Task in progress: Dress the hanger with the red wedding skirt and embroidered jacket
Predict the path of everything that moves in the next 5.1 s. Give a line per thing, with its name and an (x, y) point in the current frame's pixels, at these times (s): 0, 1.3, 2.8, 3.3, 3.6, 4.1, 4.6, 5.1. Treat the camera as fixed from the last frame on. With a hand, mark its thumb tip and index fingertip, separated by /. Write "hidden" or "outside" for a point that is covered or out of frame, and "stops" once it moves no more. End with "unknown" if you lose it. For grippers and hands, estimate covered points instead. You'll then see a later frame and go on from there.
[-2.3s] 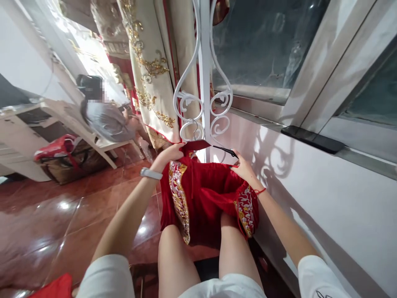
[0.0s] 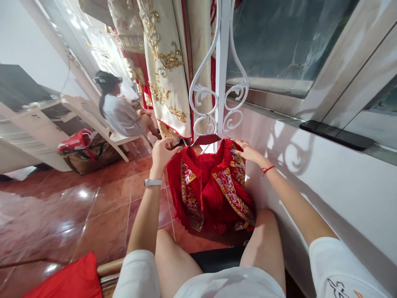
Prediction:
red embroidered wedding skirt: (211, 189) (213, 183) (210, 187) (210, 185) (213, 185) (212, 186) (214, 184) (212, 180)
left hand: (179, 148)/(176, 143) (178, 153)/(178, 151) (171, 166)/(168, 158) (187, 149)/(185, 153) (193, 149)/(194, 154) (179, 144)/(182, 138) (195, 177)/(188, 166) (209, 198)/(202, 188)
right hand: (233, 150)/(229, 140) (243, 136)/(239, 138) (234, 154)/(233, 140) (233, 149)/(232, 141) (237, 137)/(232, 134) (235, 146)/(228, 141) (225, 168)/(220, 160) (213, 195)/(212, 192)

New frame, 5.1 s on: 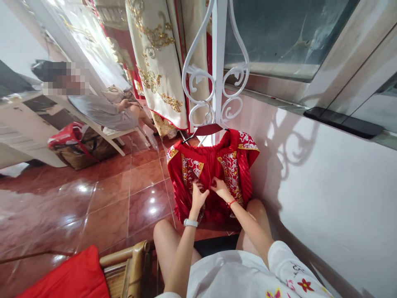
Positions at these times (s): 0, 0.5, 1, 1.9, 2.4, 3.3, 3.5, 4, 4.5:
left hand: (207, 191)/(200, 181) (213, 205)/(213, 200) (211, 206)/(214, 204) (215, 206)/(217, 206) (215, 207)/(216, 208) (212, 200)/(213, 200) (211, 200)/(213, 196) (209, 192)/(211, 188) (205, 186)/(208, 186)
right hand: (211, 187)/(211, 184) (214, 203)/(213, 199) (213, 203)/(212, 203) (215, 202)/(215, 205) (215, 205)/(217, 205) (210, 196)/(215, 203) (209, 189)/(215, 195) (209, 184)/(212, 191) (208, 168)/(212, 170)

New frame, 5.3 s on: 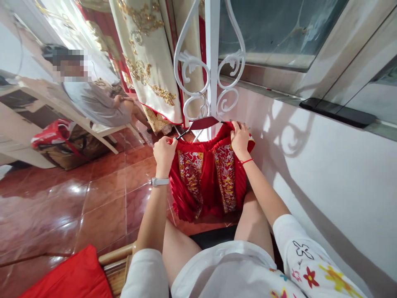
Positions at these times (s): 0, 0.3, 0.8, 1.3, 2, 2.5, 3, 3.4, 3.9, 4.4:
right hand: (232, 130)/(230, 122) (234, 122)/(226, 122) (228, 140)/(229, 125) (220, 168)/(219, 168) (202, 149)/(210, 153) (202, 156)/(212, 160) (208, 154)/(217, 158) (207, 155)/(216, 159) (205, 153)/(214, 158) (204, 143)/(207, 144)

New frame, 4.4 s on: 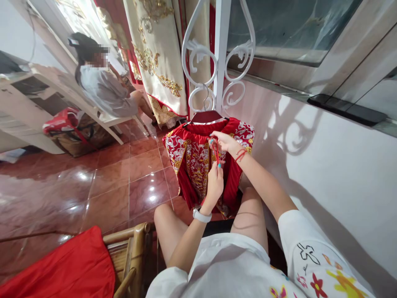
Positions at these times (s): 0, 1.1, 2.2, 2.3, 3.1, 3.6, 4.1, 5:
left hand: (222, 165)/(225, 165) (212, 137)/(215, 142) (128, 153)/(121, 151) (142, 160)/(136, 159) (205, 150)/(202, 140) (203, 139)/(200, 146) (201, 150)/(202, 151) (207, 139)/(210, 130)
right hand: (208, 136)/(210, 137) (210, 141)/(218, 148) (224, 133)/(224, 136) (224, 135)/(219, 131) (219, 136)/(217, 137) (219, 137)/(216, 134) (222, 141)/(217, 141) (209, 138)/(209, 142)

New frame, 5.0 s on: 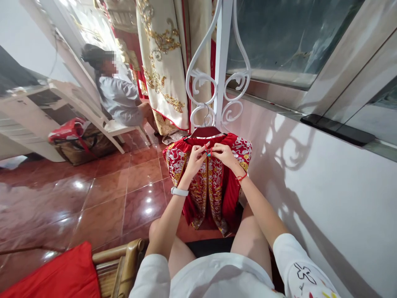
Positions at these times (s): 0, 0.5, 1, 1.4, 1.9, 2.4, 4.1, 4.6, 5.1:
red embroidered wedding skirt: (208, 178) (209, 178) (209, 180) (209, 180) (208, 179) (208, 180) (211, 178) (208, 179) (235, 175)
plain red cloth: (59, 275) (59, 275) (59, 275) (59, 275) (59, 275) (59, 275) (59, 275) (114, 232) (146, 207)
left hand: (207, 153)/(210, 144) (208, 155)/(210, 152) (206, 156)/(208, 156) (193, 154)/(197, 155) (201, 156)/(199, 159) (196, 160)/(196, 162) unknown
right hand: (208, 152)/(208, 156) (211, 155)/(209, 159) (210, 156)/(208, 159) (221, 149)/(220, 154) (221, 145)/(220, 150) (222, 150)/(226, 156) (238, 149)/(237, 136) (228, 155)/(233, 136) (197, 196)/(214, 152)

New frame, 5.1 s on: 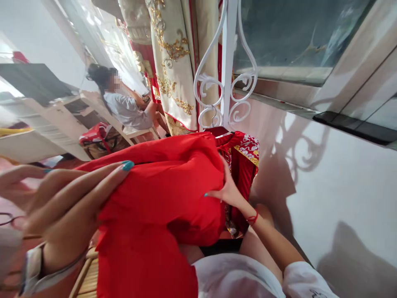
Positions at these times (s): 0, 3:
red embroidered wedding skirt: (241, 174) (212, 180)
plain red cloth: (158, 199) (159, 160)
left hand: (114, 194)/(115, 169) (177, 122)/(176, 125)
right hand: (204, 192)/(220, 151) (235, 150)/(227, 143)

